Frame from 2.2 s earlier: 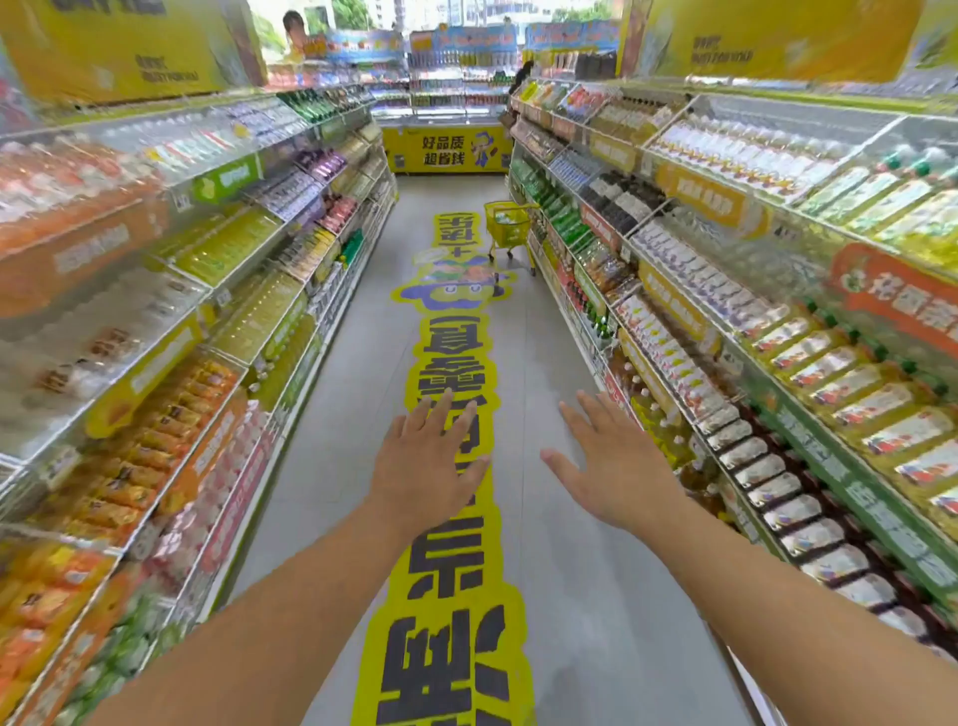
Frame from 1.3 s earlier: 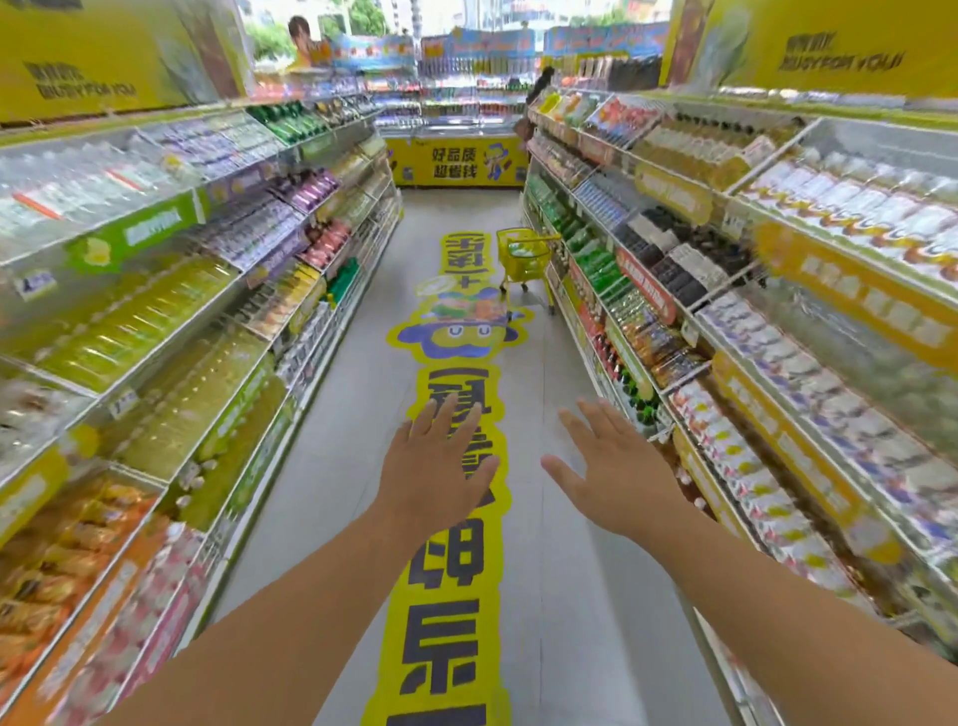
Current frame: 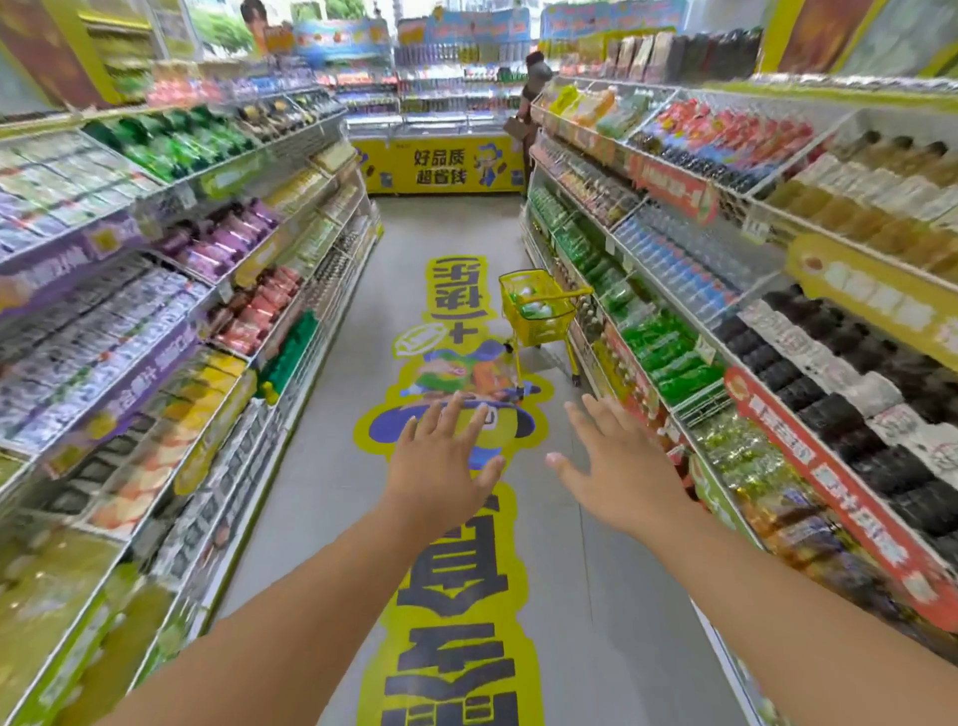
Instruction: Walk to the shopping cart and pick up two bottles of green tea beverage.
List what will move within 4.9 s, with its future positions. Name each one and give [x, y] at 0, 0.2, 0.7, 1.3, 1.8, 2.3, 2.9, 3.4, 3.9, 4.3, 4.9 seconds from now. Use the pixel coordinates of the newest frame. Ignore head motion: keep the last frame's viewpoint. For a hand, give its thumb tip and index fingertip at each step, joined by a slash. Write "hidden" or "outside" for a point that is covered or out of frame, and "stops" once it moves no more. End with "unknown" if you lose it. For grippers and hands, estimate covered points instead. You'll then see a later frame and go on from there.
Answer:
left hand: [499, 453]/[482, 398] [485, 379]/[472, 338] [461, 283]/[458, 262] [486, 224]/[484, 212] [494, 206]/[496, 198] [510, 206]/[513, 199] [534, 213]/[542, 208] [536, 240]/[547, 237] [531, 273]/[539, 271] [528, 291]/[533, 284] [520, 300]/[520, 299]
right hand: [554, 448]/[572, 397] [527, 375]/[544, 338] [488, 277]/[508, 261] [504, 228]/[517, 219] [506, 211]/[521, 206] [522, 210]/[537, 209] [543, 218]/[558, 223] [545, 241]/[560, 247] [543, 277]/[556, 287] [540, 302]/[555, 309] [537, 313]/[542, 316]

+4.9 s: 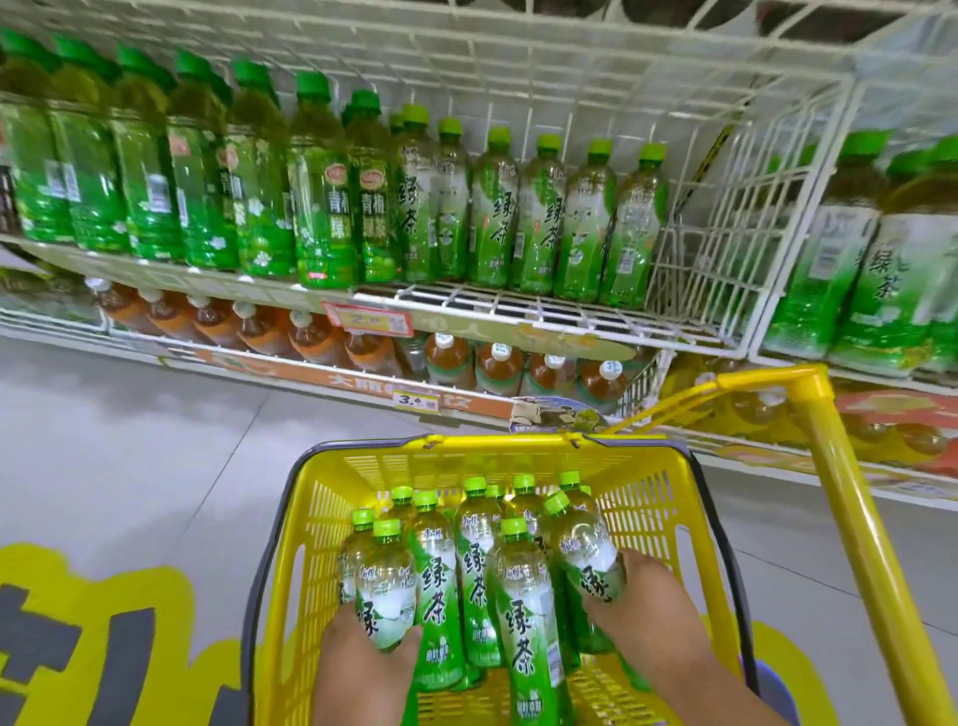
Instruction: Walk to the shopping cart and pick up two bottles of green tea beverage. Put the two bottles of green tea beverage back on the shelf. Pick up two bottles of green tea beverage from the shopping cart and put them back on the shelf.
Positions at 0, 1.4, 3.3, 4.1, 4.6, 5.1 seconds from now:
green tea bottle: [388, 606] [538, 231] [668, 234] [678, 225] stops
green tea bottle: [588, 572] [700, 223] [700, 237] [700, 237] hidden hidden
left hand: [428, 631]/[383, 608] [583, 214]/[534, 216] [707, 240]/[643, 214] [606, 344]/[583, 281] [503, 495]/[481, 421] [425, 579]/[372, 521]
right hand: [584, 591]/[608, 577] [681, 197]/[725, 218] [727, 437]/[687, 420] [604, 536]/[632, 473] [556, 566]/[583, 484] [508, 592]/[553, 515]

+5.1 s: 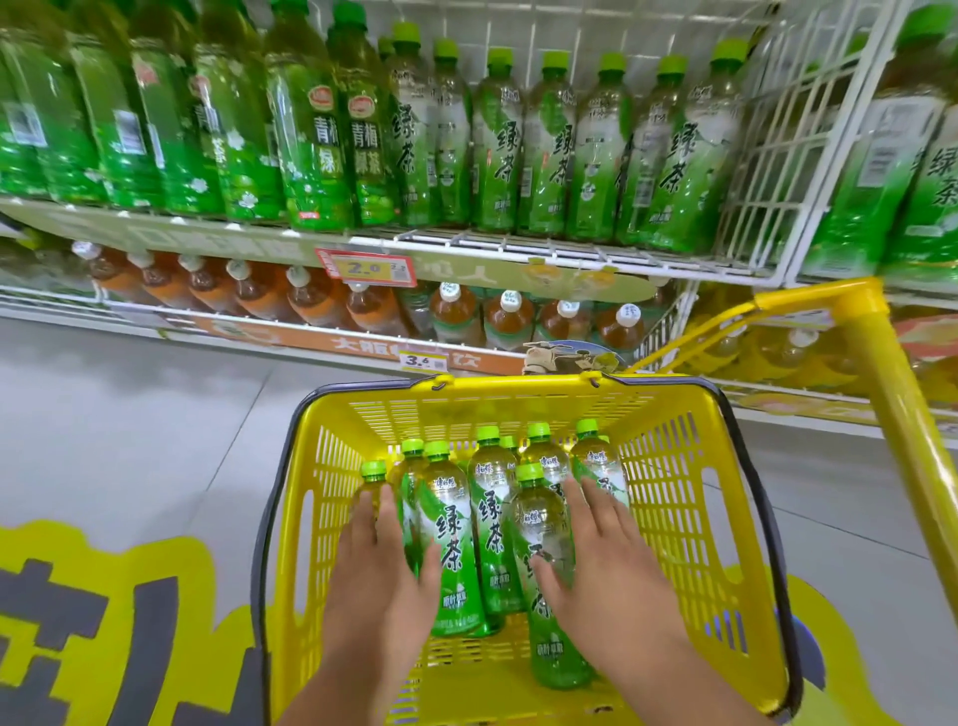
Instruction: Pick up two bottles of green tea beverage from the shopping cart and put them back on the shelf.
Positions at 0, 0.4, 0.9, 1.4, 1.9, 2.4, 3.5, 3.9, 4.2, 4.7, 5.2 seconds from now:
green tea bottle: [370, 506] [376, 521] [376, 518] [398, 510] [456, 263] [544, 130] [572, 140] stops
green tea bottle: [545, 569] [542, 566] [542, 560] [561, 542] [625, 270] [652, 131] [638, 146] stops
green tea bottle: [602, 479] [602, 479] [602, 479] [602, 479] [602, 479] [602, 479] [602, 479] [602, 479] [602, 479] [602, 479] [597, 502]
left hand: [440, 540]/[382, 484] [411, 571]/[370, 542] [414, 550]/[366, 539] [431, 536]/[378, 500] [499, 280]/[450, 237] [579, 134]/[526, 119] [549, 203]/[530, 140] [526, 257]/[497, 187] [510, 377]/[471, 300] [485, 502]/[443, 433] [476, 512]/[411, 465]
right hand: [528, 549]/[573, 469] [509, 574]/[558, 565] [512, 567]/[558, 564] [528, 544]/[569, 532] [577, 298]/[608, 285] [616, 119]/[664, 138] [601, 204]/[652, 137] [582, 283]/[628, 197] [567, 396]/[606, 305] [566, 483]/[603, 409] [581, 507]/[609, 482]

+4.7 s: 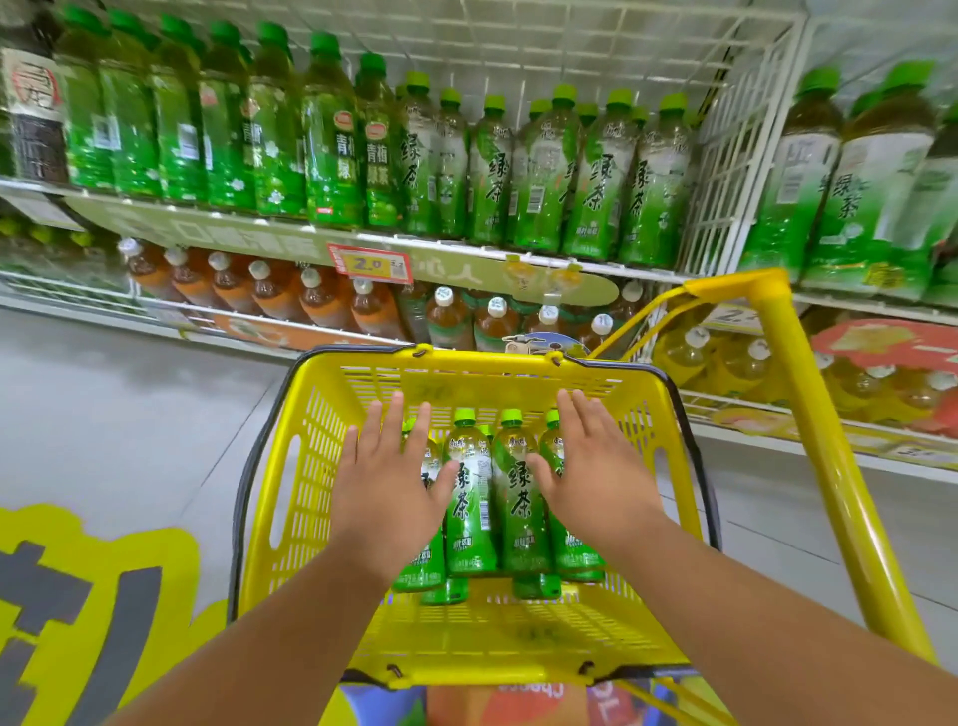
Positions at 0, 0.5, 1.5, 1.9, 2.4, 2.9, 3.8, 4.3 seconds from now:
green tea bottle: [422, 524] [420, 494] [432, 418] [454, 299] [460, 194] [455, 183] [461, 166] [461, 158]
green tea bottle: [569, 509] [570, 496] [570, 439] [590, 290] [553, 185] [516, 173] [509, 171] [507, 163]
left hand: [456, 459]/[424, 400] [451, 485]/[395, 439] [467, 389]/[442, 405] [501, 245]/[462, 245] [490, 141]/[435, 142] [481, 146]/[438, 151] [483, 173]/[431, 139] [470, 211]/[455, 140]
right hand: [529, 446]/[566, 385] [550, 489]/[579, 471] [552, 447]/[573, 423] [570, 287]/[590, 279] [529, 172]/[556, 181] [492, 164]/[529, 175] [502, 185]/[532, 184] [489, 203]/[521, 158]

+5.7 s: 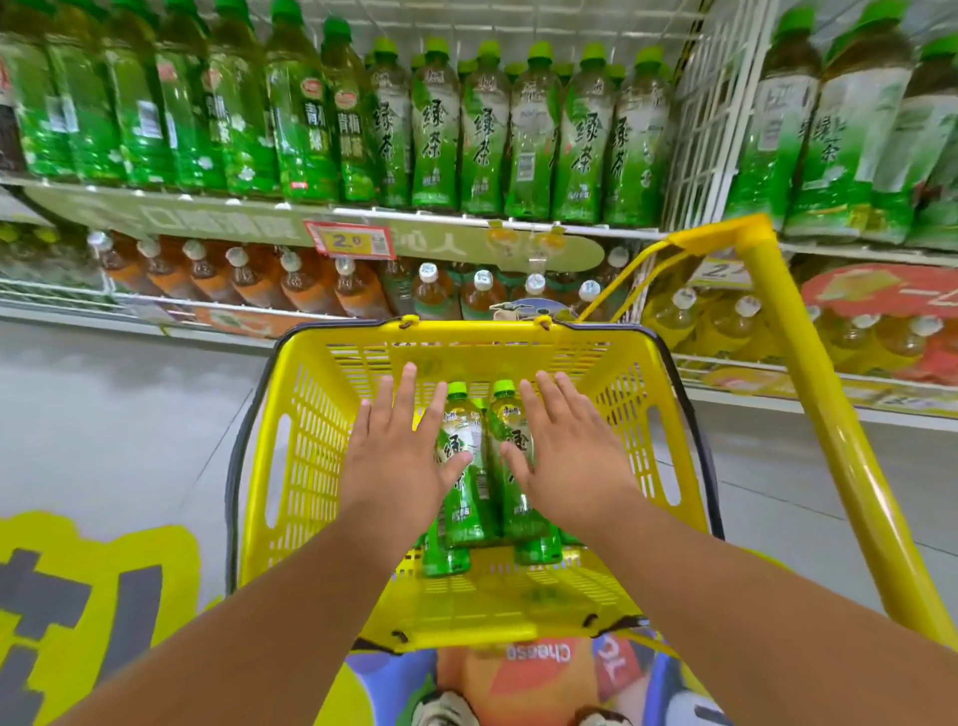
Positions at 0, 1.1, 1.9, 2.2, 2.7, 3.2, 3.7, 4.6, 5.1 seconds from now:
green tea bottle: [464, 467] [464, 468] [403, 219] [394, 145] [413, 141] [409, 142] [407, 134] [402, 126] [402, 126]
green tea bottle: [513, 461] [520, 470] [505, 235] [490, 151] [469, 145] [467, 150] [467, 147] [463, 128] [463, 128]
left hand: [469, 449]/[438, 379] [483, 451]/[434, 444] [420, 178]/[361, 163] [411, 109]/[369, 126] [422, 119]/[389, 117] [421, 130]/[371, 115] [408, 156]/[370, 127] [403, 249]/[368, 172] [425, 422]/[384, 342]
right hand: [505, 435]/[528, 374] [496, 453]/[522, 459] [475, 201]/[493, 207] [463, 110]/[491, 132] [441, 116]/[477, 130] [436, 121]/[477, 146] [438, 116]/[486, 147] [424, 246]/[466, 167] [469, 455]/[502, 366]

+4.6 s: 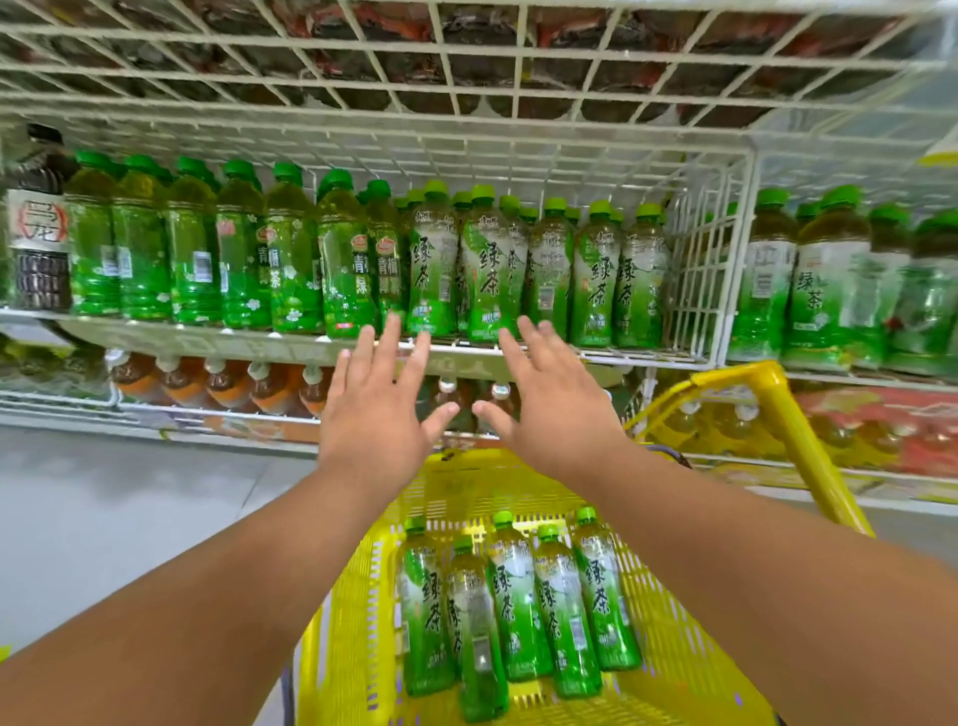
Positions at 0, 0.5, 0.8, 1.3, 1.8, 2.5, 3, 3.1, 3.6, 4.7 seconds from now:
green tea bottle: [425, 606] [425, 606] [425, 606] [425, 606] [420, 597] [412, 607] [441, 562] [453, 544] [462, 384] [503, 290]
green tea bottle: [476, 629] [476, 629] [476, 629] [476, 629] [466, 613] [468, 624] [516, 563] [522, 538] [558, 410] [551, 303]
left hand: [454, 393]/[420, 323] [481, 565]/[436, 483] [471, 601]/[427, 522] [454, 612]/[405, 548] [448, 591]/[394, 572] [435, 595]/[406, 616] [475, 569]/[450, 577] [492, 549]/[465, 555] [528, 371]/[490, 384] [559, 268]/[505, 259]
right hand: [476, 392]/[509, 318] [527, 598]/[550, 502] [525, 624]/[550, 529] [463, 646]/[491, 570] [462, 618]/[480, 595] [444, 611]/[477, 597] [497, 561]/[540, 542] [513, 537]/[555, 502] [576, 391]/[622, 367] [560, 263]/[600, 262]

